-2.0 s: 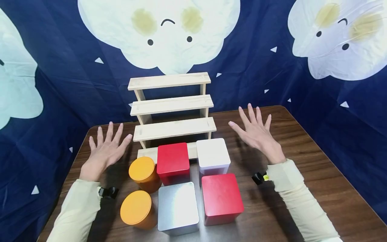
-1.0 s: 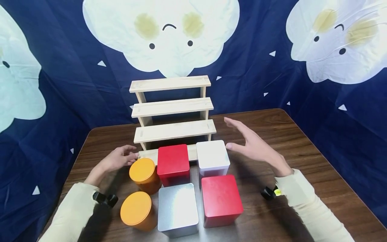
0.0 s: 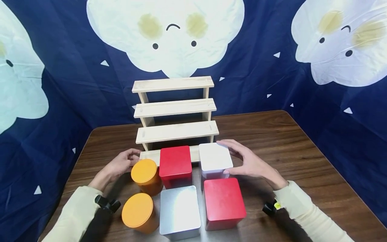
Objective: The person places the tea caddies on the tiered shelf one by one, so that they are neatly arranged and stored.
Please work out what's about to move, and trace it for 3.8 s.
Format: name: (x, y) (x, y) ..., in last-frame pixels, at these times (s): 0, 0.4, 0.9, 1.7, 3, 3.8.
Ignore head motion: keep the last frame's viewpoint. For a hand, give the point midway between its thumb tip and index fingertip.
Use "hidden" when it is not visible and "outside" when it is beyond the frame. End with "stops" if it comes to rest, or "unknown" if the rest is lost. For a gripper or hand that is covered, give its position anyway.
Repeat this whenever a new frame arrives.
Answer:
white rectangular tea tin: (215, 163) (216, 164) (217, 159) (216, 147) (197, 109) (171, 81)
right hand: (216, 158) (218, 157) (219, 151) (219, 136) (199, 91) (172, 61)

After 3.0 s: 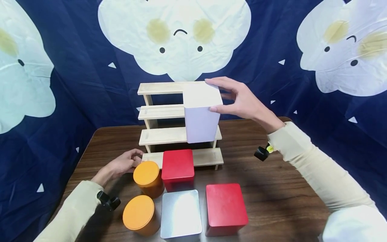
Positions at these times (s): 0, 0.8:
white rectangular tea tin: (202, 112) (177, 84)
right hand: (204, 95) (179, 64)

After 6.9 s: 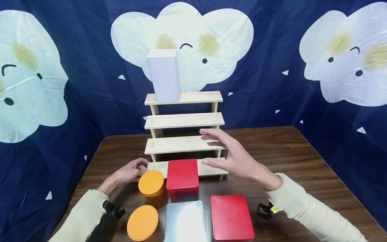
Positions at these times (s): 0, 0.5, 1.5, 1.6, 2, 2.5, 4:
right hand: (197, 146) (204, 165) (217, 189) (219, 191) (224, 202) (233, 215) (234, 208)

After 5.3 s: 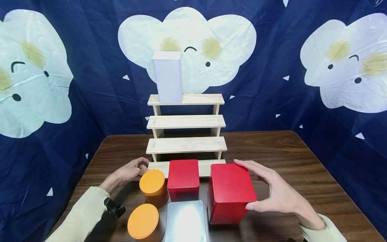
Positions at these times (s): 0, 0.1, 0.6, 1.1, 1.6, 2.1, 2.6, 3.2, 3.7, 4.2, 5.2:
red rectangular tea tin: (231, 194) (231, 192) (230, 185) (231, 175) (228, 166) (226, 155) (224, 145) (219, 132) (216, 116) (212, 101) (204, 86)
right hand: (236, 184) (236, 182) (236, 174) (236, 165) (233, 155) (233, 144) (230, 133) (224, 117) (221, 99) (218, 83) (210, 69)

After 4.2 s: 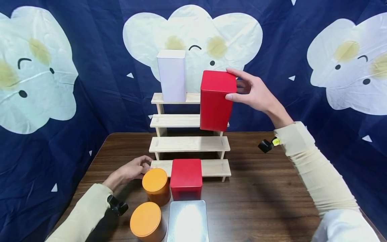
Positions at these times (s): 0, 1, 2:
red rectangular tea tin: (217, 100) (209, 86) (208, 77)
right hand: (223, 82) (215, 68) (213, 57)

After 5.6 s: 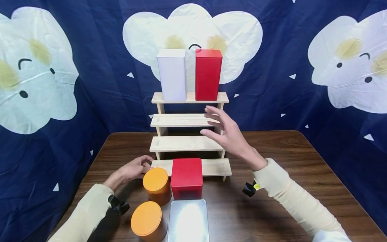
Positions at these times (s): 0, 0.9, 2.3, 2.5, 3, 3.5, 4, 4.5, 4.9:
red rectangular tea tin: (187, 181) (187, 181) (187, 181) (187, 180) (189, 177) (191, 172) (191, 167) (190, 162) (187, 156)
right hand: (200, 120) (194, 157) (189, 176) (190, 175) (193, 171) (195, 164) (196, 157) (195, 151) (192, 145)

